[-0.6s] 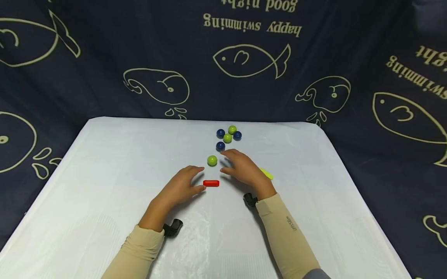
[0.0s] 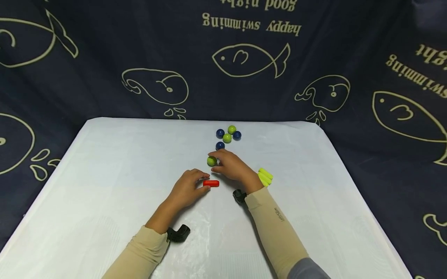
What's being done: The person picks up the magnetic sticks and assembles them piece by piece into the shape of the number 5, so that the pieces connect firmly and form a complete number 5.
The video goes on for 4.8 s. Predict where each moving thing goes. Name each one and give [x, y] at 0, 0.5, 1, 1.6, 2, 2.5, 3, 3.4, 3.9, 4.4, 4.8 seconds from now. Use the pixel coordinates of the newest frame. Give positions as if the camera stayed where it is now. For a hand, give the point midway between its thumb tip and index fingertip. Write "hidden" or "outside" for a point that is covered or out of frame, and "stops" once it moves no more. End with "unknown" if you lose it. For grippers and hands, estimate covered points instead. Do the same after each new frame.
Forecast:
green magnetic ball: [212, 161] [216, 165] [230, 174] [227, 181] [225, 183] [227, 180] stops
blue magnetic ball: [220, 146] [220, 146] [220, 146] [220, 146] [220, 146] [220, 146] [220, 146] [221, 146] [221, 146] [218, 147] [206, 158]
left hand: [210, 183] [207, 183] [207, 182] [210, 183] [211, 184] [204, 177] [211, 156] [221, 147] [224, 146] [221, 146] [208, 158]
right hand: [210, 163] [214, 166] [228, 174] [226, 181] [224, 182] [225, 181] stops

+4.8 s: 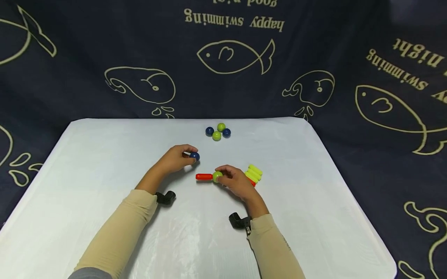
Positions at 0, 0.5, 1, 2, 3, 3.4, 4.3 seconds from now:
red magnetic stick: [204, 177] [205, 174] [206, 173] [205, 173] [203, 168] stops
green magnetic ball: [218, 177] [219, 175] [219, 174] [218, 173] [217, 168] stops
blue magnetic ball: [195, 157] [188, 172] [190, 174] [191, 174] [191, 169] stops
red magnetic stick: [252, 183] [252, 183] [252, 183] [252, 183] [248, 181] [247, 181] [243, 188]
left hand: [196, 156] [189, 171] [190, 173] [191, 173] [189, 169] stops
right hand: [216, 177] [218, 174] [218, 173] [217, 172] [241, 171] [245, 185] [244, 190]

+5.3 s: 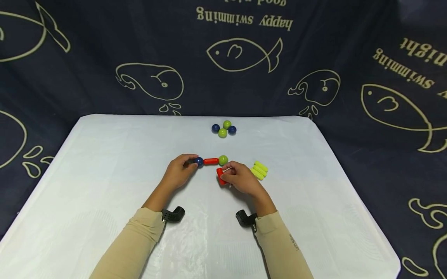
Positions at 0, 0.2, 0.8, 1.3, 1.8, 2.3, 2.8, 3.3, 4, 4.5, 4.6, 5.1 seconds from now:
red magnetic stick: [221, 177] [212, 177] [202, 175] stops
right hand: [222, 175] [213, 174] [203, 173] [201, 173] [201, 173] [200, 173] [209, 163] [227, 141] [233, 126] stops

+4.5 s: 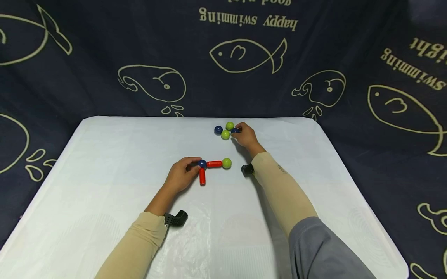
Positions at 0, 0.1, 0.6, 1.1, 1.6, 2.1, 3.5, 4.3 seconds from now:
blue magnetic ball: [235, 132] [235, 132] [236, 131] [234, 140] [227, 160] [216, 175] [204, 189] [203, 188]
right hand: [235, 131] [235, 131] [236, 129] [236, 139] [228, 160] [217, 176] [204, 189] [226, 178]

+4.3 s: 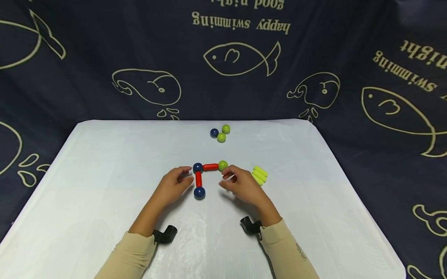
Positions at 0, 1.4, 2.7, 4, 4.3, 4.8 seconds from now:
yellow magnetic stick: [258, 180] [251, 183] [238, 189] [211, 190] stops
left hand: [192, 174] [197, 190] stops
right hand: [221, 181] [250, 183] [237, 191] [211, 191] [216, 183] [225, 148]

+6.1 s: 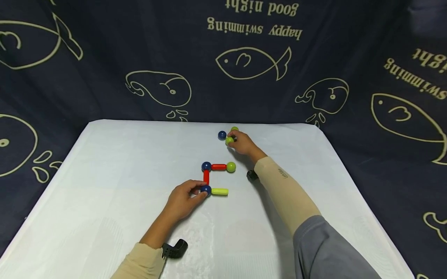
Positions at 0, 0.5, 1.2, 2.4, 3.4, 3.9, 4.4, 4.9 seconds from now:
green magnetic ball: [230, 141] [232, 143] [238, 154] [236, 189] stops
right hand: [228, 140] [230, 141] [237, 153] [237, 189] [235, 191] [238, 187] [269, 179] [263, 183]

